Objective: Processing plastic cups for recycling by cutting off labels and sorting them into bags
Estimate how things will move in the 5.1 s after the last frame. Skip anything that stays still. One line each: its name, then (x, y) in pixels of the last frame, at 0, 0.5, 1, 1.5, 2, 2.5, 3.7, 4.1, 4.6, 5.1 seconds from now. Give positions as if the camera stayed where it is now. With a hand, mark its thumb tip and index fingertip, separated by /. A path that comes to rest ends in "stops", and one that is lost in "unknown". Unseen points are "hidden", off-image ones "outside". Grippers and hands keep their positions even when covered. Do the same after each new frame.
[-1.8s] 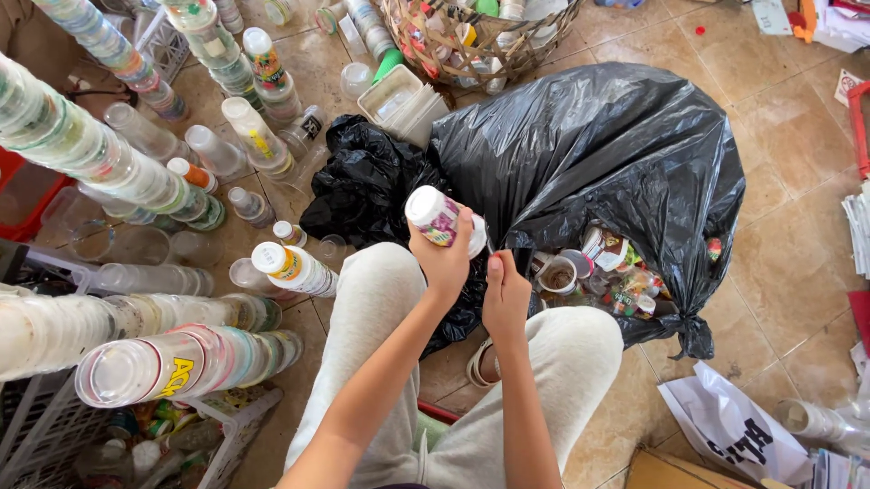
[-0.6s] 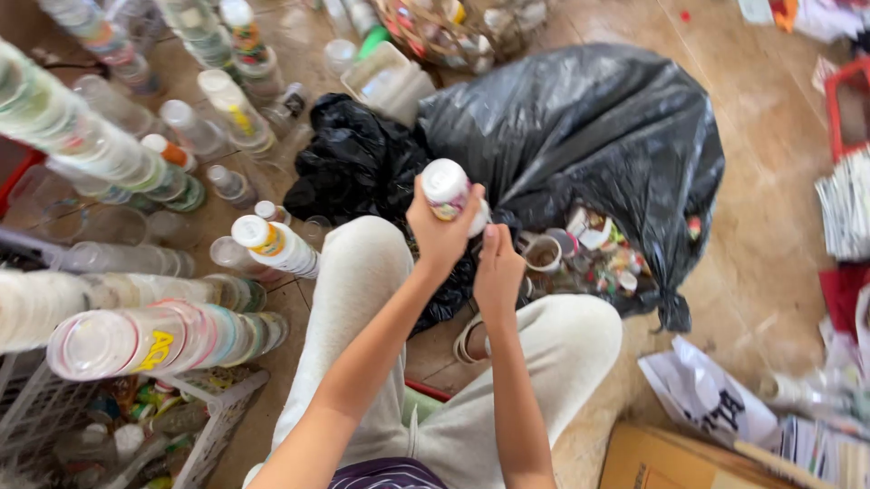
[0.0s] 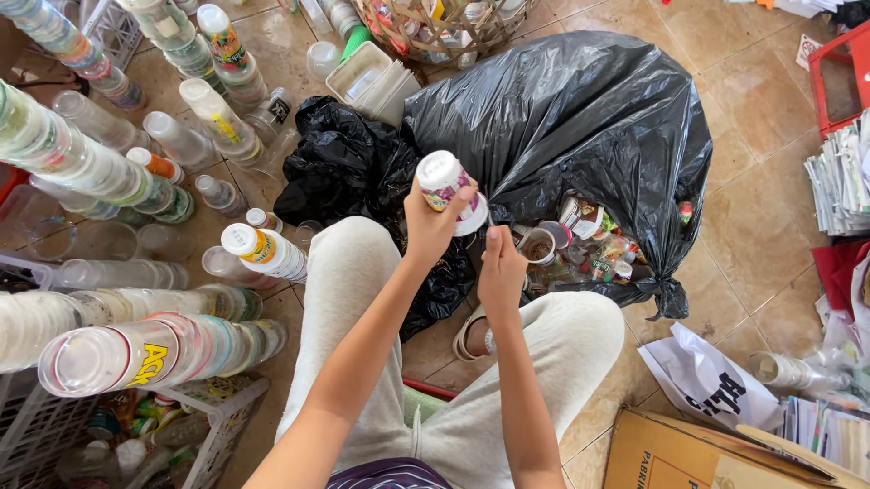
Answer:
white plastic cup with purple print: (450, 190) (435, 187) (438, 195) (445, 204) (432, 192) (456, 208) (447, 206) (428, 141) (460, 150) (463, 148)
red utility knife: (493, 234) (480, 243) (481, 246) (492, 232) (483, 243) (517, 240) (539, 223) (508, 191) stops
left hand: (474, 188)/(456, 167) (471, 182)/(435, 161) (465, 183)/(437, 180) (468, 191)/(445, 190) (454, 179)/(431, 178) (485, 222)/(464, 193) (474, 222)/(463, 186) (454, 132)/(428, 117) (482, 150)/(459, 109) (483, 161)/(474, 108)
right hand: (499, 230)/(482, 244) (484, 240)/(475, 255) (479, 243)/(475, 256) (494, 228)/(486, 238) (487, 242)/(478, 254) (505, 233)/(494, 236) (511, 214)/(511, 215) (474, 198)/(482, 197) (488, 175)/(477, 180) (476, 193)/(484, 180)

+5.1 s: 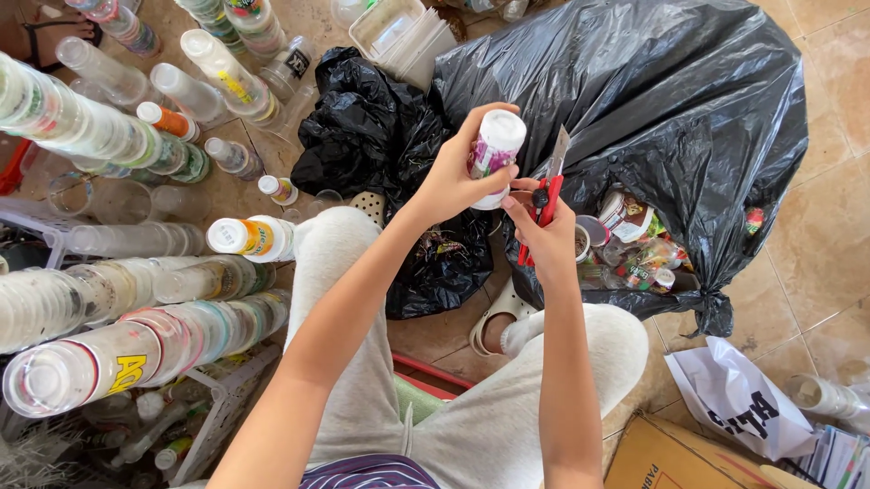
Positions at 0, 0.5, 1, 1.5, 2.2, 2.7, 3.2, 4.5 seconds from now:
white plastic cup with purple print: (495, 155) (472, 146) (451, 159) (458, 165) (469, 159) (492, 158) (471, 153) (482, 176)
red utility knife: (548, 197) (525, 213) (510, 198) (518, 198) (527, 208) (537, 210) (522, 200) (536, 215)
left hand: (517, 171)/(512, 107) (508, 144)/(480, 97) (477, 142)/(440, 131) (478, 147)/(444, 131) (492, 154)/(468, 118) (526, 162)/(488, 102) (464, 132)/(448, 112) (508, 180)/(507, 138)
right hand: (506, 201)/(516, 185) (510, 212)/(519, 203) (508, 199)/(505, 207) (521, 196)/(510, 202) (535, 210)/(522, 213) (547, 207)/(529, 215) (528, 199)/(516, 209) (514, 206)/(505, 207)

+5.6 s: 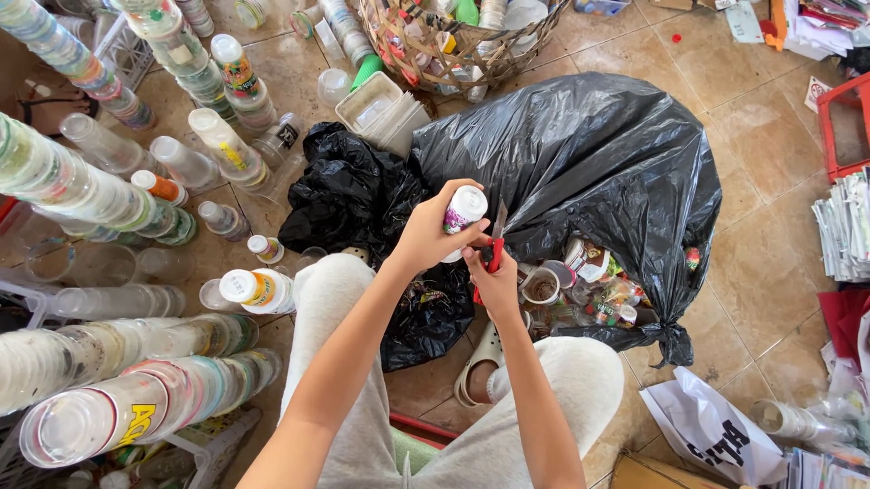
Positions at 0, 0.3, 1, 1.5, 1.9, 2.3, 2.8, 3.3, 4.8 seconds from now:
white plastic cup with purple print: (462, 217) (458, 212) (444, 213) (454, 220) (459, 209) (476, 203) (479, 207) (451, 180) (471, 186)
red utility knife: (493, 251) (502, 252) (511, 243) (509, 238) (515, 235) (521, 238) (538, 232) (504, 245) (496, 251)
left hand: (484, 229)/(477, 189) (480, 213)/(469, 180) (432, 176)/(443, 187) (475, 201)/(429, 203) (475, 193)/(424, 196) (491, 188)/(491, 200) (492, 189)/(486, 200) (474, 165)/(434, 169) (485, 174)/(463, 169)
right hand: (465, 248)/(470, 237) (475, 240)/(474, 243) (479, 239)/(486, 230) (485, 225)/(494, 224) (487, 228)/(492, 234) (501, 227)/(504, 232) (517, 220)/(518, 225) (482, 247)/(507, 240) (486, 247)/(489, 267)

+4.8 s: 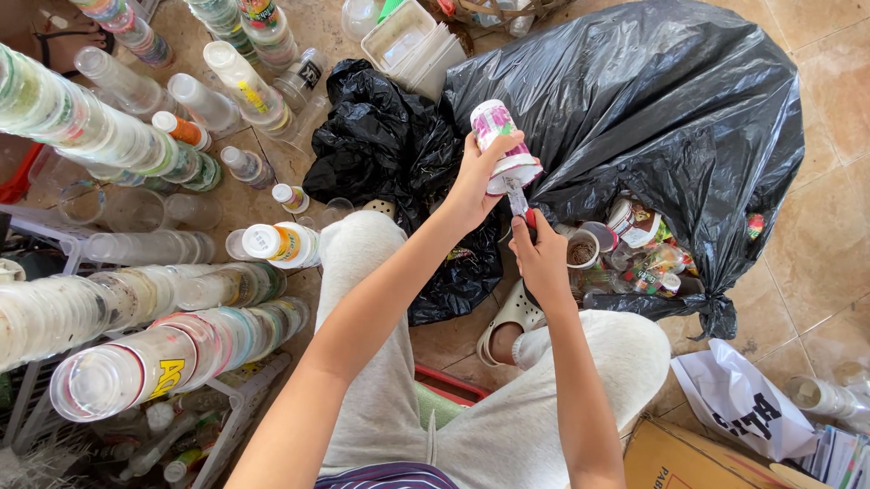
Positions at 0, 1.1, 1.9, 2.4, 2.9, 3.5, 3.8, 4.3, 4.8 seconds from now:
white plastic cup with purple print: (504, 145) (515, 153) (520, 167) (536, 187) (497, 200) (483, 229) (466, 194) (490, 177) (498, 209)
red utility knife: (529, 220) (515, 263) (564, 227) (587, 228) (565, 241) (563, 226) (553, 217) (542, 219) (556, 218)
left hand: (522, 132)/(495, 126) (540, 163)/(489, 98) (550, 187)/(518, 137) (517, 129)/(544, 121) (484, 232)/(506, 193) (454, 251)/(495, 222) (447, 213)/(466, 181) (485, 212)/(495, 153) (486, 237)/(513, 193)
right hand: (517, 216)/(519, 238) (518, 227)/(505, 250) (537, 213)/(557, 225) (561, 211)/(577, 223) (543, 216)/(551, 245) (528, 216)/(553, 237) (516, 214)/(534, 222) (507, 209)/(529, 218) (539, 201)/(543, 186)

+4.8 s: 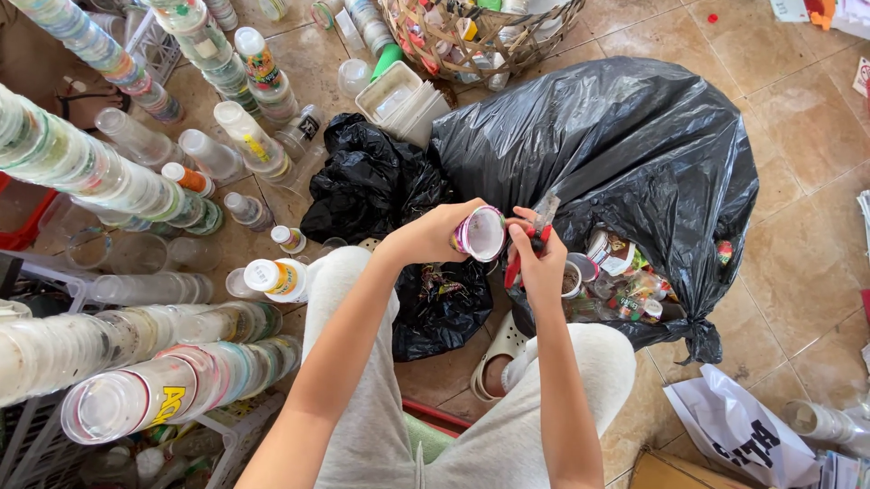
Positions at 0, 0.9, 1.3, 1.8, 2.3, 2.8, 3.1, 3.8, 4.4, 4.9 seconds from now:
white plastic cup with purple print: (477, 234) (468, 264) (487, 234) (484, 222) (501, 235) (494, 215) (494, 222) (493, 220) (491, 217) (488, 196)
left hand: (468, 260)/(490, 218) (472, 295)/(488, 251) (490, 261)/(500, 215) (498, 250)/(500, 196) (510, 263)/(517, 209) (510, 246)/(511, 188) (508, 251)/(512, 196) (506, 248)/(509, 197) (507, 247)/(509, 193) (497, 228)/(491, 169)
right hand: (514, 225)/(517, 211) (495, 230)/(505, 227) (528, 234)/(520, 205) (525, 242)/(529, 205) (537, 237)/(544, 200) (540, 248)/(538, 208) (536, 245)/(536, 207) (534, 249)/(534, 213) (532, 244)/(535, 207) (541, 238)/(533, 204)

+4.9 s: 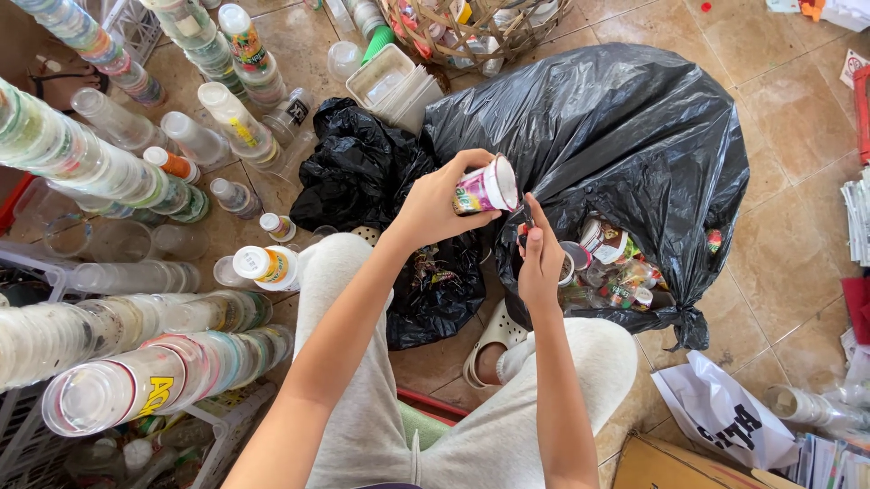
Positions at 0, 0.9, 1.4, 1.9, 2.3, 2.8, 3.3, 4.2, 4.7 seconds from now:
white plastic cup with purple print: (485, 187) (488, 216) (476, 218) (475, 221) (475, 222) (482, 222) (481, 216) (496, 225) (485, 207)
red utility knife: (525, 231) (530, 229) (523, 232) (536, 241) (528, 240) (531, 238) (531, 236) (541, 226) (553, 239)
left hand: (494, 220)/(489, 160) (490, 242)/(503, 190) (477, 250)/(492, 206) (467, 244)/(492, 199) (469, 250)/(491, 202) (466, 236)/(496, 203) (463, 228)/(490, 195) (476, 239)/(497, 202) (483, 226)/(493, 181)
right hand: (538, 231)/(530, 196) (525, 232)/(528, 197) (514, 236)/(515, 199) (537, 226)/(520, 218) (504, 234)/(511, 220) (501, 232)/(516, 217) (498, 232)/(513, 218) (517, 233)/(525, 223) (518, 237)/(535, 230)

